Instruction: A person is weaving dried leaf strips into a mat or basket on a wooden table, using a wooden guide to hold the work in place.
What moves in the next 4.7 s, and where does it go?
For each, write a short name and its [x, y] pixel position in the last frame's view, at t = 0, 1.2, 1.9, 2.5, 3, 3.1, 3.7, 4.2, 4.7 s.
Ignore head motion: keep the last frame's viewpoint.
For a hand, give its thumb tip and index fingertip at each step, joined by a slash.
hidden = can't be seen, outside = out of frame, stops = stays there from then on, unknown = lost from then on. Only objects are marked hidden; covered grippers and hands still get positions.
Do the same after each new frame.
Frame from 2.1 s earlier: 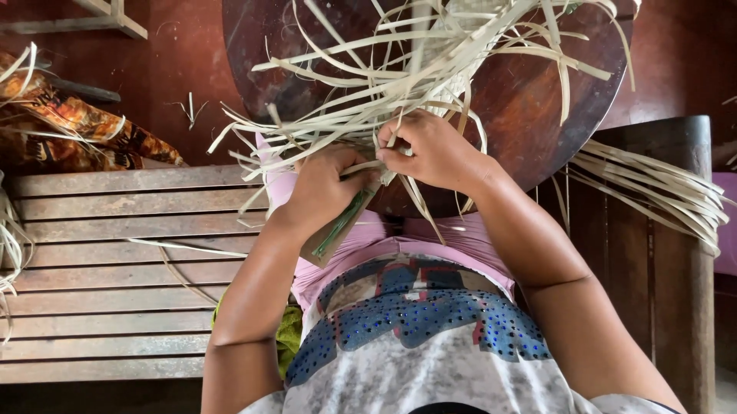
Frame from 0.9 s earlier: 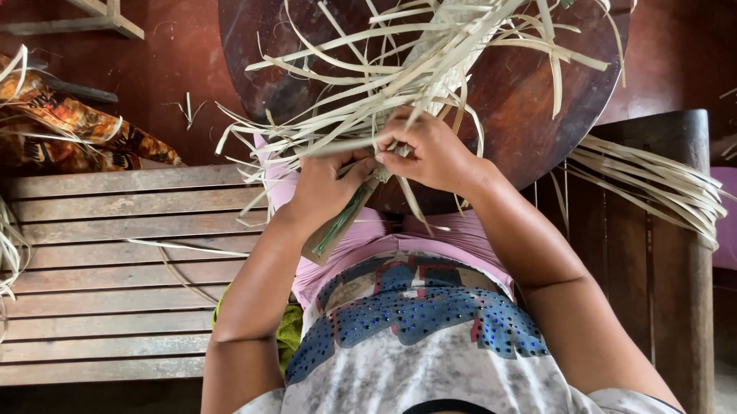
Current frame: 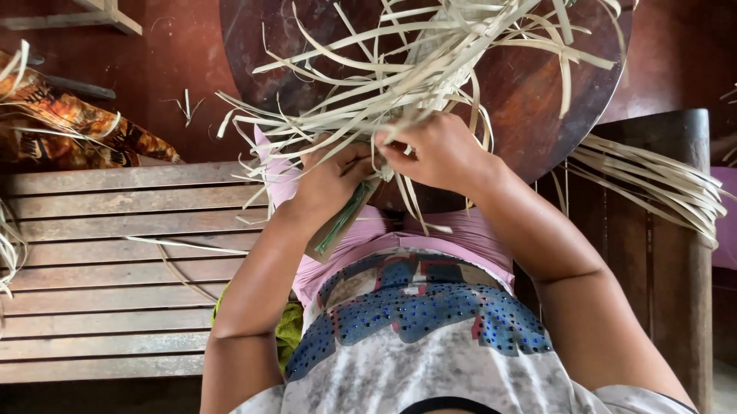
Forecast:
woven piece of dried leaf strips: [426, 71] [436, 66] [433, 65] [445, 52] [441, 58] [440, 57] [444, 67] [449, 66] [440, 66]
flat wooden guide with green strip: [341, 222] [341, 224] [338, 227] [333, 235] [333, 235] [332, 235] [316, 238] [324, 229] [331, 220]
left hand: [375, 163]/[376, 159] [376, 159]/[378, 154] [378, 161]/[376, 157] [384, 158]/[380, 163] [386, 161]/[372, 168] [382, 160]/[373, 163] [368, 165]/[375, 152] [380, 162]/[383, 162] [378, 158]/[360, 169]
right hand: [382, 149]/[381, 145] [378, 165]/[381, 157] [475, 187]/[464, 184] [389, 141]/[399, 139] [387, 161]/[386, 151] [384, 158]/[393, 147] [351, 251]/[351, 259] [266, 249]/[272, 270] [393, 158]/[389, 146]

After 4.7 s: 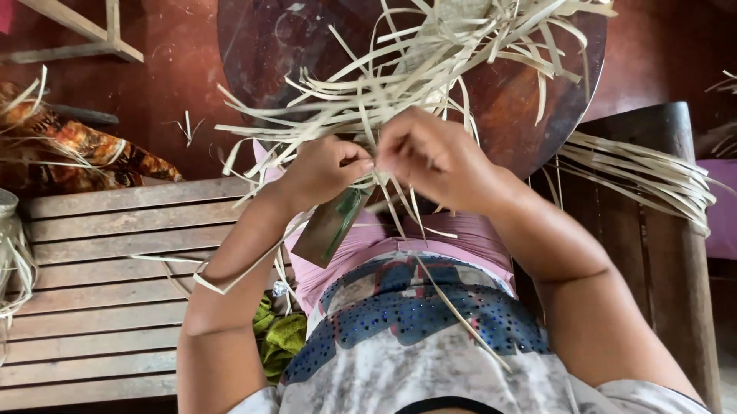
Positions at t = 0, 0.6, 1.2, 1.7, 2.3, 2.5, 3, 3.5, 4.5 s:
left hand: [372, 166]/[355, 177] [369, 163]/[371, 165] [363, 168]/[366, 165] [367, 170]/[357, 180] [365, 170]/[363, 170] [366, 171]/[365, 169] [365, 166]/[364, 170] [367, 161]/[368, 166] [375, 162]/[367, 164]
right hand: [383, 162]/[378, 151] [387, 192]/[390, 199] [389, 124]/[384, 143] [372, 96]/[358, 103] [374, 148]/[372, 145] [378, 147]/[375, 135] [376, 192]/[380, 184] [403, 200]/[405, 195] [395, 127]/[381, 127]

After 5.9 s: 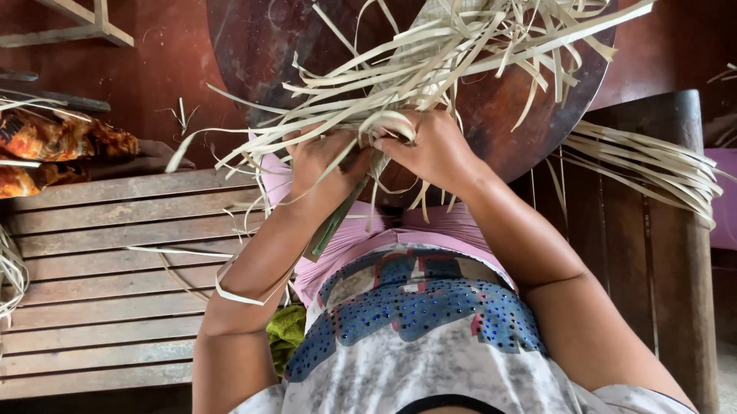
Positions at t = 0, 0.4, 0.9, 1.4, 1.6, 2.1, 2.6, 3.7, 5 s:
woven piece of dried leaf strips: [424, 67] [420, 66] [427, 68] [429, 65] [425, 58] [420, 63] [421, 53] [424, 59] [449, 51]
flat wooden guide with green strip: [334, 221] [329, 222] [330, 221] [330, 222] [329, 221] [331, 223] [326, 233] [322, 225] [313, 222]
left hand: [369, 148]/[359, 150] [373, 147]/[372, 153] [372, 147]/[372, 153] [382, 144]/[371, 149] [367, 141]/[352, 157] [381, 145]/[382, 146] [383, 150]/[371, 152] [370, 147]/[347, 156] [372, 147]/[375, 125]
right hand: [383, 149]/[374, 132] [381, 153]/[388, 146] [375, 189]/[379, 181] [429, 194]/[420, 198] [359, 136]/[368, 146] [388, 147]/[396, 151] [396, 126]/[408, 131] [318, 178]/[330, 191] [113, 276]/[104, 311]

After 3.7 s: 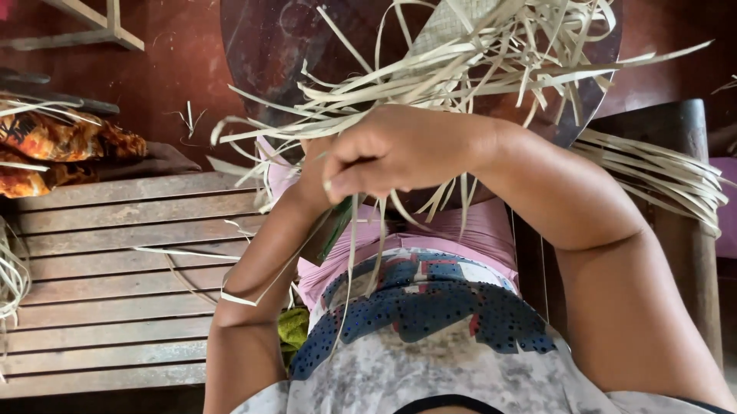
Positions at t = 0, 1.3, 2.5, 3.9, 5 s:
woven piece of dried leaf strips: [432, 71] [457, 66] [427, 84] stops
left hand: [377, 154]/[354, 164] [379, 155]/[382, 134] [375, 144]/[363, 157] [367, 163]/[366, 164] [364, 166]/[370, 167]
right hand: [329, 187]/[340, 199] [142, 281]/[136, 314] [387, 153]/[388, 154] [373, 143]/[369, 137] [371, 158]/[371, 151]

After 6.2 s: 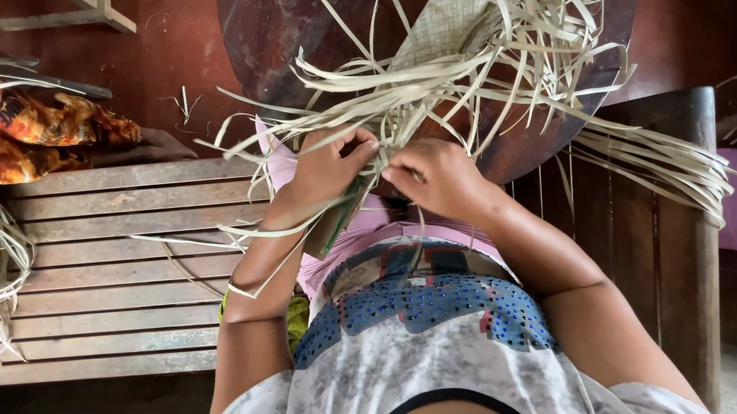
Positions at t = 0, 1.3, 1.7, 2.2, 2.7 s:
left hand: [376, 144]/[380, 142] [376, 145]/[365, 162] [384, 140]/[370, 153] [380, 143]/[369, 149] [378, 148]/[382, 140]
right hand: [386, 172]/[391, 174] [390, 154]/[388, 157] [398, 152]/[389, 147] [391, 109]/[387, 120] [402, 125]/[385, 126]

